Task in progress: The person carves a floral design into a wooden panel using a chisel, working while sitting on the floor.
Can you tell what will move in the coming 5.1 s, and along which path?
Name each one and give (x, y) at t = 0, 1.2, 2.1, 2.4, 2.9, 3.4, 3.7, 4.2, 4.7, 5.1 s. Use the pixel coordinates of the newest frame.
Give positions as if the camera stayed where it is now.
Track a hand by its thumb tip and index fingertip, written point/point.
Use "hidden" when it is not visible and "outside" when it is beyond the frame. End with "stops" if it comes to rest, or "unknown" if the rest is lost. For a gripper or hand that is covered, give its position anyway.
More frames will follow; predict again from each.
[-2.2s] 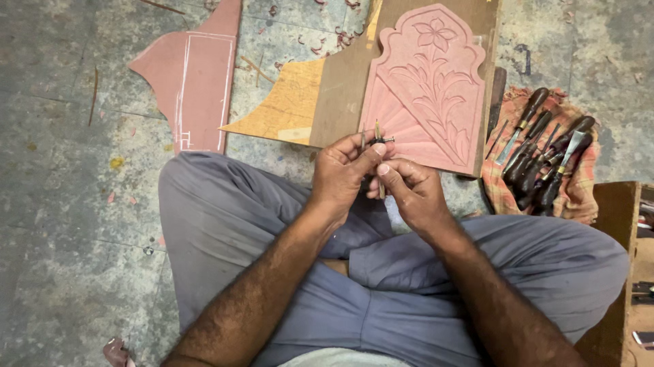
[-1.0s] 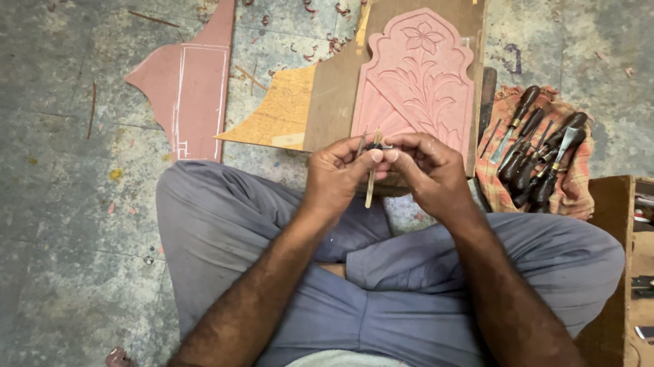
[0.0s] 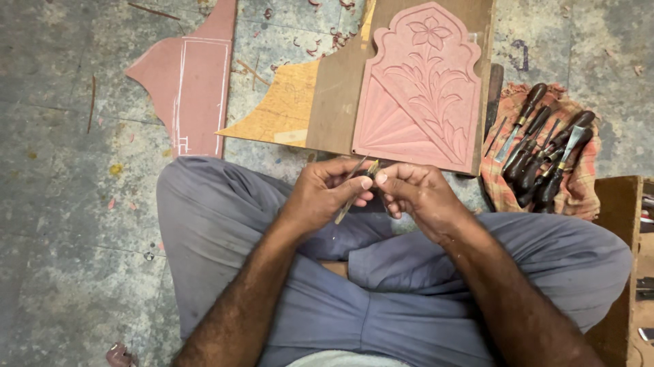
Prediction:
brown and yellow wooden backing board: (333, 98) (333, 98) (333, 98) (331, 111) (337, 110) (345, 108) (338, 106) (346, 105) (347, 111) (353, 110)
drawing compass with pencil: (363, 183) (365, 184) (608, 128) (614, 141) (588, 129) stops
left hand: (365, 182)/(372, 166) (366, 184)/(376, 167) (298, 103)/(298, 89) (293, 98)/(281, 75) (302, 101)/(280, 78) (309, 104)/(289, 87) (307, 105)/(288, 88) (310, 106)/(292, 88) (313, 110)/(295, 92) (313, 113)/(294, 97)
right hand: (382, 180)/(375, 184) (386, 179)/(380, 190) (609, 122)/(620, 134) (638, 123)/(638, 122) (556, 166)/(569, 168) (560, 193)/(560, 192) (520, 220)/(519, 219) (560, 188)/(558, 186) (546, 173)/(547, 167) (570, 202)/(573, 198)

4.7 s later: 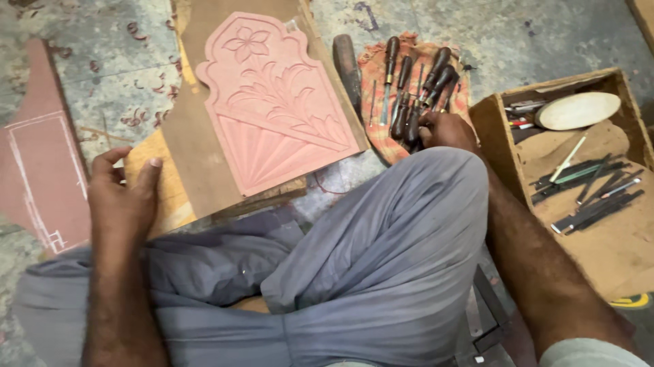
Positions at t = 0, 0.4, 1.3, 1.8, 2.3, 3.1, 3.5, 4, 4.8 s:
pink carved floral panel: (272, 106) (272, 106) (272, 106) (278, 69) (248, 121) (256, 110) stops
brown and yellow wooden backing board: (196, 148) (207, 142) (221, 135) (228, 131) (206, 192) stops
flat chisel with dark handle and brass ferrule: hidden hidden (461, 191) (428, 183) (362, 168) (224, 211) (221, 203) (219, 195) (220, 191)
right hand: (423, 129)/(423, 123) (449, 150)/(450, 145) (464, 208)/(476, 198) (490, 217)/(490, 208) (361, 173)/(368, 146) (215, 222)/(220, 188) (213, 211)/(221, 182) (208, 199)/(216, 177) (211, 203)/(215, 172)

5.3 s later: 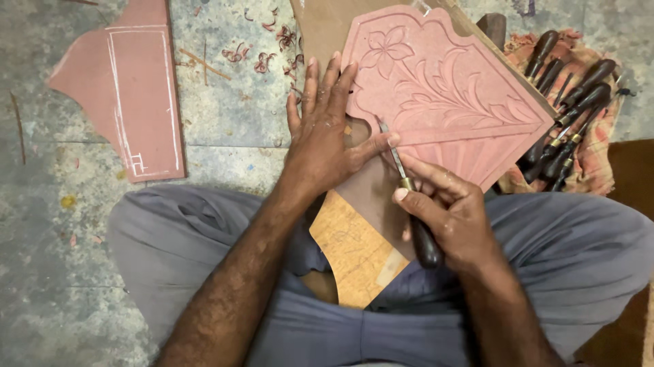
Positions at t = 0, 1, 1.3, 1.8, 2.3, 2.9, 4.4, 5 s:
pink carved floral panel: (442, 102) (443, 102) (445, 103) (441, 101) (441, 103) (430, 105) (440, 102) (441, 99)
flat chisel with dark handle and brass ferrule: (407, 186) (415, 200) (414, 195) (411, 190) (455, 166) (516, 108) (412, 181) (420, 188)
left hand: (397, 145)/(350, 61) (401, 165)/(353, 65) (401, 164)/(354, 67) (402, 161)/(353, 66) (398, 155)/(351, 65) (396, 146)/(346, 62) (397, 146)/(355, 68) (392, 139)/(352, 65)
right hand: (402, 198)/(401, 160) (418, 226)/(423, 193) (421, 220)/(422, 188) (415, 219)/(417, 188) (457, 195)/(465, 164) (506, 125)/(520, 114) (418, 199)/(416, 175) (430, 206)/(426, 182)

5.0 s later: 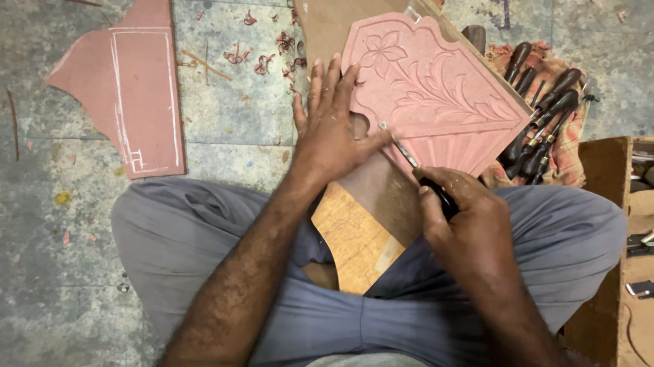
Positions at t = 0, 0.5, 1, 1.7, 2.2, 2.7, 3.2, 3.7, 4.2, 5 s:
flat chisel with dark handle and brass ferrule: (419, 174) (419, 170) (420, 168) (427, 173) (421, 174) (419, 168) (407, 155) (435, 142) (412, 160) (414, 155)
left hand: (390, 134)/(352, 66) (402, 147)/(354, 65) (401, 142)/(354, 63) (364, 101)/(354, 64) (403, 146)/(356, 63) (404, 141)/(356, 65) (391, 125)/(355, 61) (360, 97)/(347, 62) (393, 143)/(340, 57) (395, 136)/(341, 58)
right hand: (428, 190)/(424, 169) (424, 187)/(421, 167) (422, 186)/(424, 164) (433, 192)/(431, 171) (424, 191)/(423, 171) (418, 187)/(420, 169) (415, 171)/(412, 152) (444, 158)/(445, 139) (423, 176)/(419, 156) (422, 169)/(415, 150)

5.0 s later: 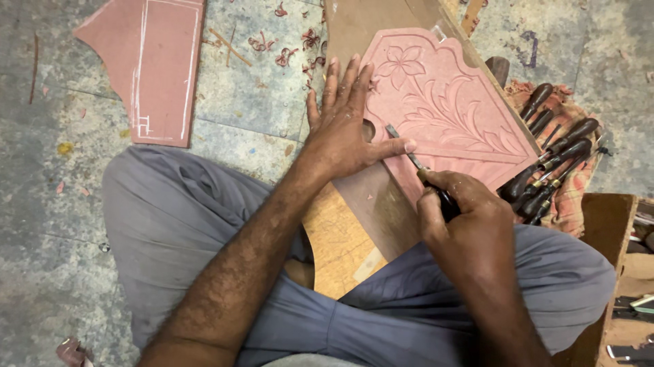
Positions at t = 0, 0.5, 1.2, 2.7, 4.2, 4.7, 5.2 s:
flat chisel with dark handle and brass ferrule: (425, 175) (436, 165) (416, 187) (418, 171) (418, 159) (425, 171) (420, 165)
left hand: (409, 152)/(367, 66) (401, 141)/(367, 65) (403, 160)/(365, 63) (399, 144)/(361, 63) (394, 132)/(359, 63) (362, 106)/(353, 54) (401, 143)/(357, 60)
right hand: (431, 190)/(428, 170) (448, 181)/(447, 161) (419, 205)/(419, 185) (424, 190)/(426, 168) (422, 181)/(423, 159) (431, 192)/(433, 172) (421, 190)/(425, 168)

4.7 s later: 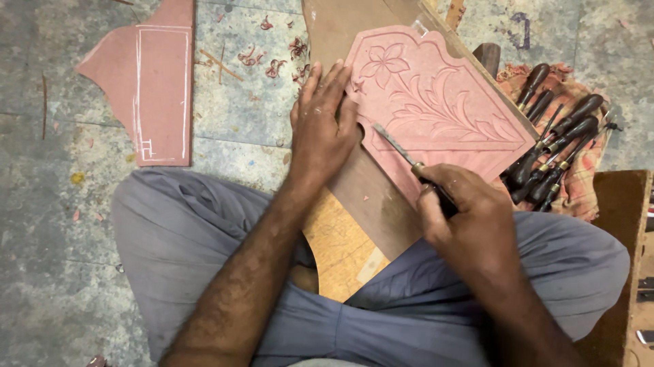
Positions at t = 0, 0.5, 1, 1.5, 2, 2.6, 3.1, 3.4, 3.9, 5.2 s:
flat chisel with dark handle and brass ferrule: (419, 169) (415, 163) (417, 157) (414, 164) (414, 157) (419, 164) (414, 157) (421, 165) (417, 159) (428, 170)
left hand: (355, 110)/(339, 60) (396, 143)/(345, 66) (394, 139)/(343, 63) (395, 146)/(345, 64) (393, 140)/(345, 64) (387, 129)/(345, 63) (395, 138)/(345, 65) (395, 144)/(344, 64) (395, 139)/(345, 63) (395, 135)/(342, 61)

